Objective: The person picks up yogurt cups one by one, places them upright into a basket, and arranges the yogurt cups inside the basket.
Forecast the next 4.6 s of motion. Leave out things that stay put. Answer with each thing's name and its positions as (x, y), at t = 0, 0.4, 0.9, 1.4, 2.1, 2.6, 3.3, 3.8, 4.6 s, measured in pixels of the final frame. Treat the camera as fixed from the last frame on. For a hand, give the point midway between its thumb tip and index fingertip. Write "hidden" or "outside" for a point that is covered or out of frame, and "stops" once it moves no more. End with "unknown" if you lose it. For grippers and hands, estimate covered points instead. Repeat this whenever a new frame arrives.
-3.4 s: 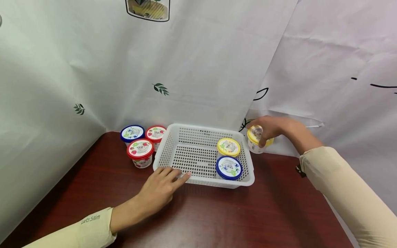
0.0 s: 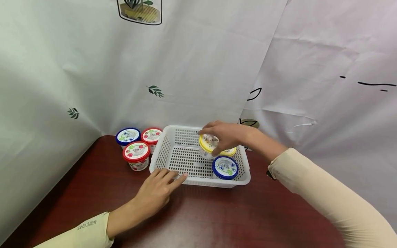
yellow-lidded yogurt cup: (210, 145) (205, 150) (199, 154) (197, 160) (195, 164) (196, 164) (198, 166) stops
left hand: (175, 182) (175, 182) (176, 182) (176, 183) (176, 183) (175, 183) (177, 182) (178, 179) (156, 150)
right hand: (202, 145) (197, 151) (190, 155) (187, 161) (185, 167) (186, 167) (187, 168) (190, 160) (210, 174)

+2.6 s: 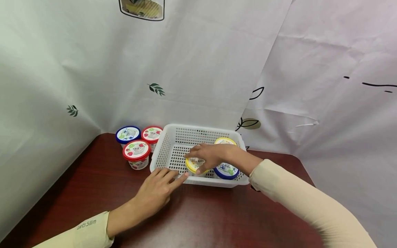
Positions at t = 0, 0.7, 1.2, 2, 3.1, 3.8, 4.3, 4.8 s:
left hand: (176, 182) (178, 182) (179, 179) (157, 149) (140, 147) (143, 151) (144, 155) (142, 159)
right hand: (187, 167) (188, 168) (191, 160) (211, 174) (233, 186) stops

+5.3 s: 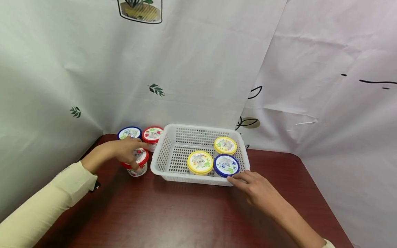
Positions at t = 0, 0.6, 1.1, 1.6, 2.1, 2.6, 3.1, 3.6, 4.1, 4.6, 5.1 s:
red-lidded yogurt cup: (136, 161) (136, 161) (132, 162) (130, 157) (132, 154) (134, 151) (136, 147) (141, 144) (151, 144) (163, 147) (169, 153)
left hand: (140, 161) (142, 163) (138, 164) (138, 160) (139, 158) (142, 157) (144, 152) (149, 149) (158, 150) (170, 153) (176, 157)

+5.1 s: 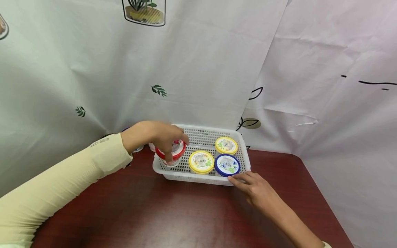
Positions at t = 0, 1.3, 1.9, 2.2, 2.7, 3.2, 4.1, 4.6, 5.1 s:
red-lidded yogurt cup: (171, 152) (174, 159) stops
left hand: (178, 156) (181, 163) (182, 164) (182, 165) (182, 165) (183, 165) (186, 164) (184, 157) (181, 153)

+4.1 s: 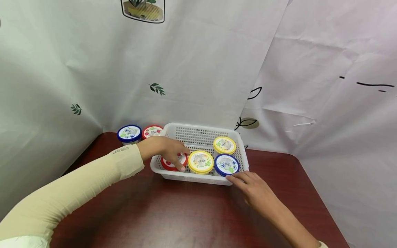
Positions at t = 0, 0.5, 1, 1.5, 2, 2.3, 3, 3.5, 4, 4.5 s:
left hand: (184, 164) (182, 157) (179, 153) (172, 149) (163, 142) (158, 138) (143, 133) (137, 134) (134, 134) (133, 136)

